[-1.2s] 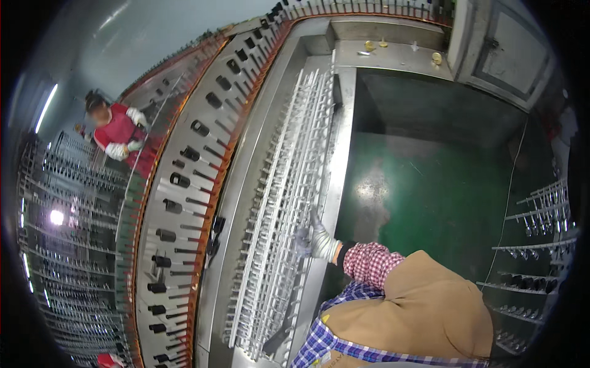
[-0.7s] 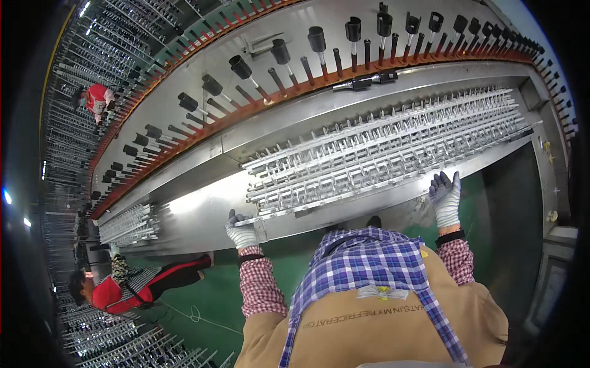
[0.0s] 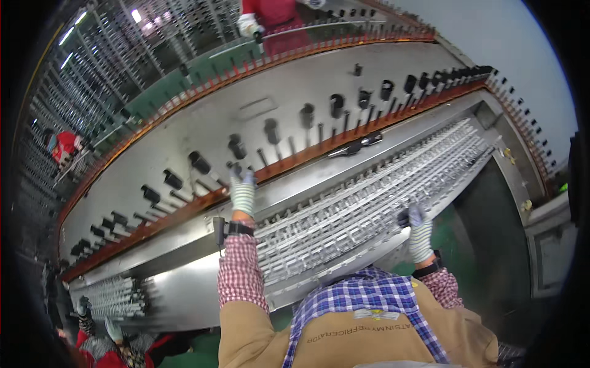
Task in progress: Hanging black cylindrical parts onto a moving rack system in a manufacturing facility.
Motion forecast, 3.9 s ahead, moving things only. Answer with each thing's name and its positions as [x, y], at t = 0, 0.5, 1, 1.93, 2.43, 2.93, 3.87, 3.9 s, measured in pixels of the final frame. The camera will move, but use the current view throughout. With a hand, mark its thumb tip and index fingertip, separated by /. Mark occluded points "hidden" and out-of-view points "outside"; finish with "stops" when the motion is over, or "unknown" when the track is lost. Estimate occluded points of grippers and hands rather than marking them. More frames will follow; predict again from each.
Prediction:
long metal rack bar with pegs: [387, 234] [397, 220] [392, 235] [392, 235] [392, 235] [392, 235] [398, 232] [399, 232]
black cylindrical part: [235, 170] [318, 148] [327, 176] [287, 274] stops
black cylindrical part: hidden [314, 151] [345, 193] [321, 306] [325, 261] [314, 269] [344, 254] [344, 254]
black cylindrical part: hidden hidden [409, 94] [391, 216] [358, 232] [358, 244] stops
left hand: [248, 171]/[245, 168] [324, 148]/[315, 143] [307, 185]/[313, 176] [316, 279]/[303, 276] [327, 258]/[317, 257] [315, 269]/[301, 269] [346, 271]/[332, 272] [352, 266]/[339, 265]
right hand: [414, 207]/[406, 213] [431, 181]/[423, 183] [402, 109]/[403, 112] [375, 234]/[369, 239] [349, 253]/[349, 247] [384, 162]/[382, 159] [435, 105]/[429, 102] [438, 108]/[432, 106]

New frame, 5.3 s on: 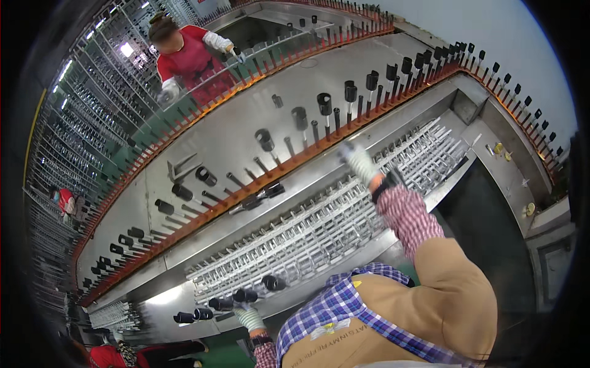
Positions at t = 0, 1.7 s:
long metal rack bar with pegs: [341, 261] [349, 241]
left hand: [242, 301]/[234, 303] [293, 267]/[284, 270]
right hand: [342, 148]/[343, 143] [324, 261]/[318, 254]

